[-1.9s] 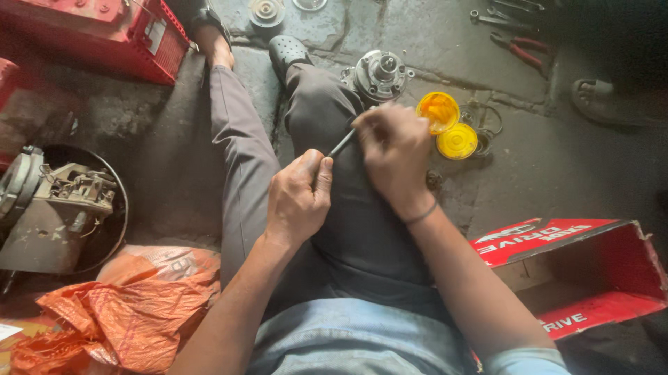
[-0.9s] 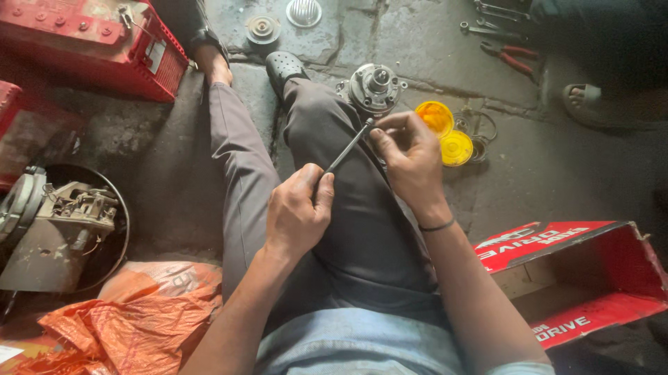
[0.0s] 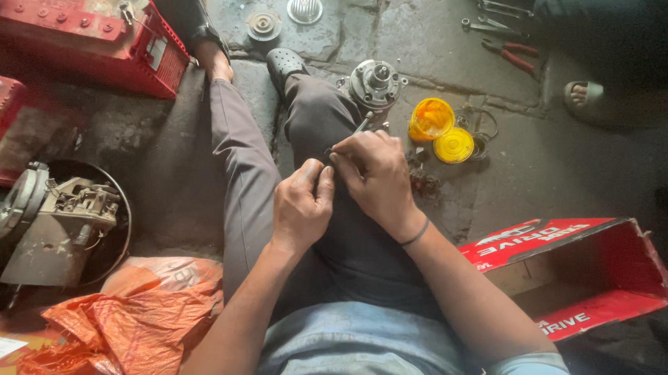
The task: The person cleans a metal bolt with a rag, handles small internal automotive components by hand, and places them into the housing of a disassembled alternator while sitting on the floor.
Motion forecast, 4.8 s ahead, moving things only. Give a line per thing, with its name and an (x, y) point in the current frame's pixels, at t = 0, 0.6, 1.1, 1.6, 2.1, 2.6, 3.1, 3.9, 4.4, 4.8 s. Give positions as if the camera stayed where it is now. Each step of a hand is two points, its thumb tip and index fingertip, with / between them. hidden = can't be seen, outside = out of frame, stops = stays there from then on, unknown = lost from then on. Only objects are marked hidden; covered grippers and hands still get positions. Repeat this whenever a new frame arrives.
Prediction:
small dark scrap of abrasive cloth: (331, 153) (357, 122) (337, 151) (359, 121) (338, 147) (349, 135) (355, 119) (350, 134) (333, 151) (355, 128)
right hand: (341, 147)/(345, 147) (351, 122)/(358, 122) (344, 154)/(349, 148) (355, 124)/(361, 120) (348, 141)/(349, 136) (343, 140)/(347, 135) (355, 116)/(360, 115) (356, 125)/(364, 125) (338, 155)/(342, 151) (347, 135)/(351, 131)

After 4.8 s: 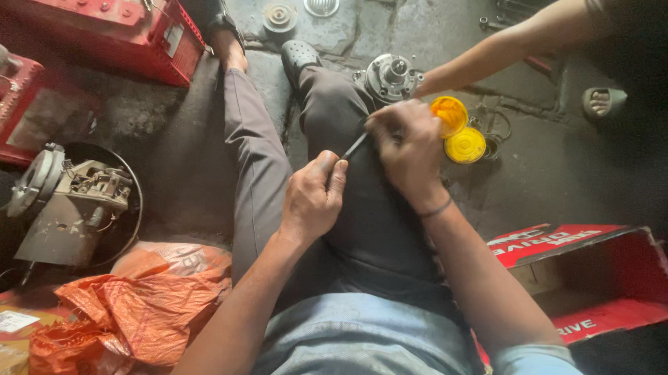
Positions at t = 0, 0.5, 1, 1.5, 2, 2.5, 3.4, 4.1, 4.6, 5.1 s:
small dark scrap of abrasive cloth: (371, 125) (364, 131) (371, 114) (379, 94) (450, 134) (391, 133) (369, 135) (366, 141) (377, 129) (342, 159)
left hand: (344, 161)/(331, 173) (341, 161)/(330, 175) (345, 164)/(335, 177) (348, 171)/(338, 183) (340, 166)/(334, 179) (343, 165)/(340, 187) (345, 166)/(340, 180) stops
right hand: (361, 132)/(366, 128) (372, 121)/(375, 124) (386, 109)/(373, 112) (387, 93)/(379, 93) (472, 123)/(467, 125) (393, 131)/(394, 131) (363, 140)/(366, 137) (360, 149)/(363, 147) (376, 123)/(381, 123) (354, 157)/(359, 154)

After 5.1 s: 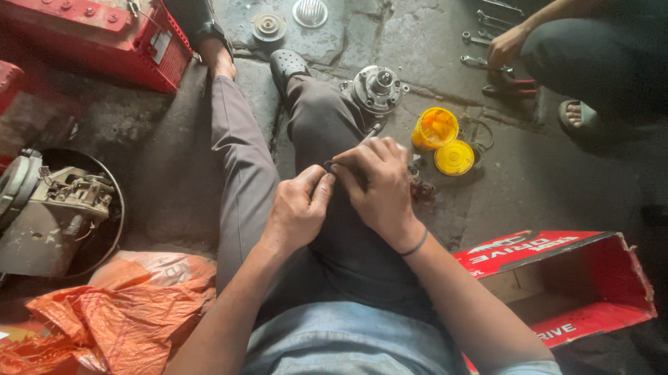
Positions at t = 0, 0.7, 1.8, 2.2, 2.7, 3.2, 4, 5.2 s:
small dark scrap of abrasive cloth: (330, 165) (339, 160) (335, 159) (329, 164) (357, 140) (366, 131) (353, 143) (389, 116)
right hand: (342, 163)/(346, 160) (353, 148)/(356, 149) (350, 149)/(352, 149) (347, 156)/(348, 154) (352, 145)/(353, 142) (363, 128)/(369, 128) (354, 139)/(359, 139) (391, 110)/(395, 114)

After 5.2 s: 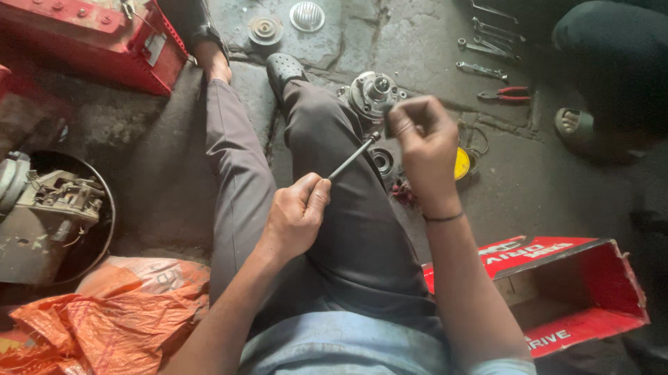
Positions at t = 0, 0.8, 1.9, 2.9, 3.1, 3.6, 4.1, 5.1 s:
long metal bolt: (337, 172) (326, 180) (333, 183) (327, 193) (327, 195) (327, 193) (326, 193) (307, 191)
small dark scrap of abrasive cloth: (389, 121) (353, 142) (404, 151) (353, 170) (341, 177) (350, 165) (412, 168) (416, 177)
left hand: (327, 179)/(324, 196) (322, 182)/(321, 196) (326, 192)/(315, 206) (324, 202)/(310, 211) (324, 203)/(310, 211) (319, 202)/(309, 212) (313, 202)/(308, 214) (286, 192)/(291, 220)
right hand: (391, 115)/(395, 119) (367, 132)/(347, 132) (415, 144)/(413, 142) (352, 168)/(358, 160) (336, 183)/(340, 175) (347, 166)/(356, 163) (412, 164)/(417, 164) (422, 177)/(420, 162)

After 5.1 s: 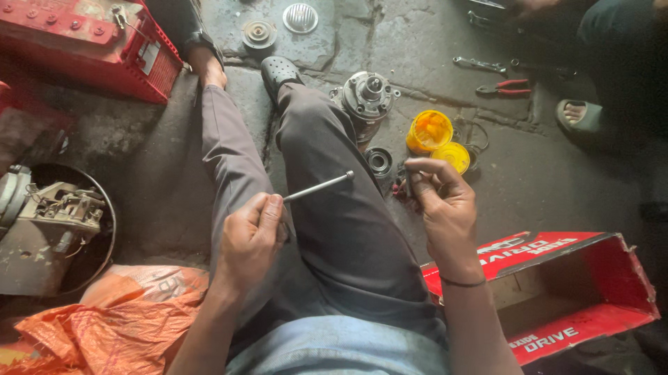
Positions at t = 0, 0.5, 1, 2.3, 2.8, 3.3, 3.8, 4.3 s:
long metal bolt: (299, 195) (310, 206) (312, 201) (325, 195) (338, 202) (346, 207) (350, 219) (341, 188)
small dark scrap of abrasive cloth: (408, 177) (404, 177) (401, 177) (400, 180) (367, 180) (397, 184) (409, 195) (415, 179)
left hand: (277, 197)/(284, 225) (293, 216)/(299, 217) (302, 224)/(313, 227) (308, 208)/(310, 221) (322, 211)/(323, 225) (324, 216)/(328, 234) (331, 226)/(332, 244) (324, 198)/(331, 216)
right hand: (414, 177)/(411, 162) (406, 180)/(404, 164) (405, 183)/(402, 166) (402, 183)/(406, 162) (365, 190)/(363, 177) (428, 169)/(412, 175) (401, 201)/(400, 191) (419, 183)/(416, 162)

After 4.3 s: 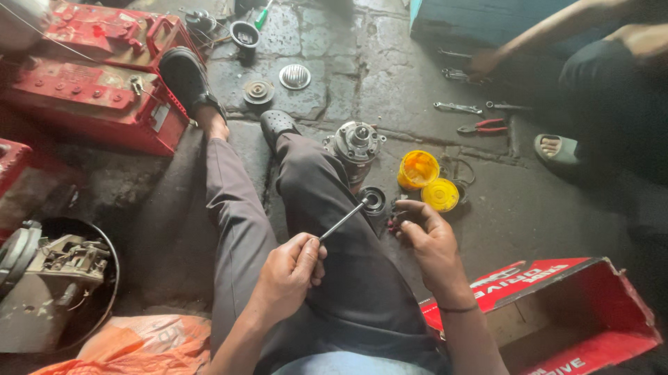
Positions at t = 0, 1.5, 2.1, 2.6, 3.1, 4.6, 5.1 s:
long metal bolt: (332, 230) (329, 233) (330, 241) stops
small dark scrap of abrasive cloth: (401, 219) (346, 211) (347, 216) (334, 230) (355, 215) (339, 226) (334, 235)
left hand: (316, 240)/(323, 258) (322, 243)/(318, 250) (326, 250)/(319, 257) stops
right hand: (404, 222)/(401, 203) (342, 217)/(341, 210) (349, 213)/(352, 209) (339, 226)/(341, 223) (354, 212)/(358, 207) (340, 225)/(342, 222) (339, 237)/(342, 233)

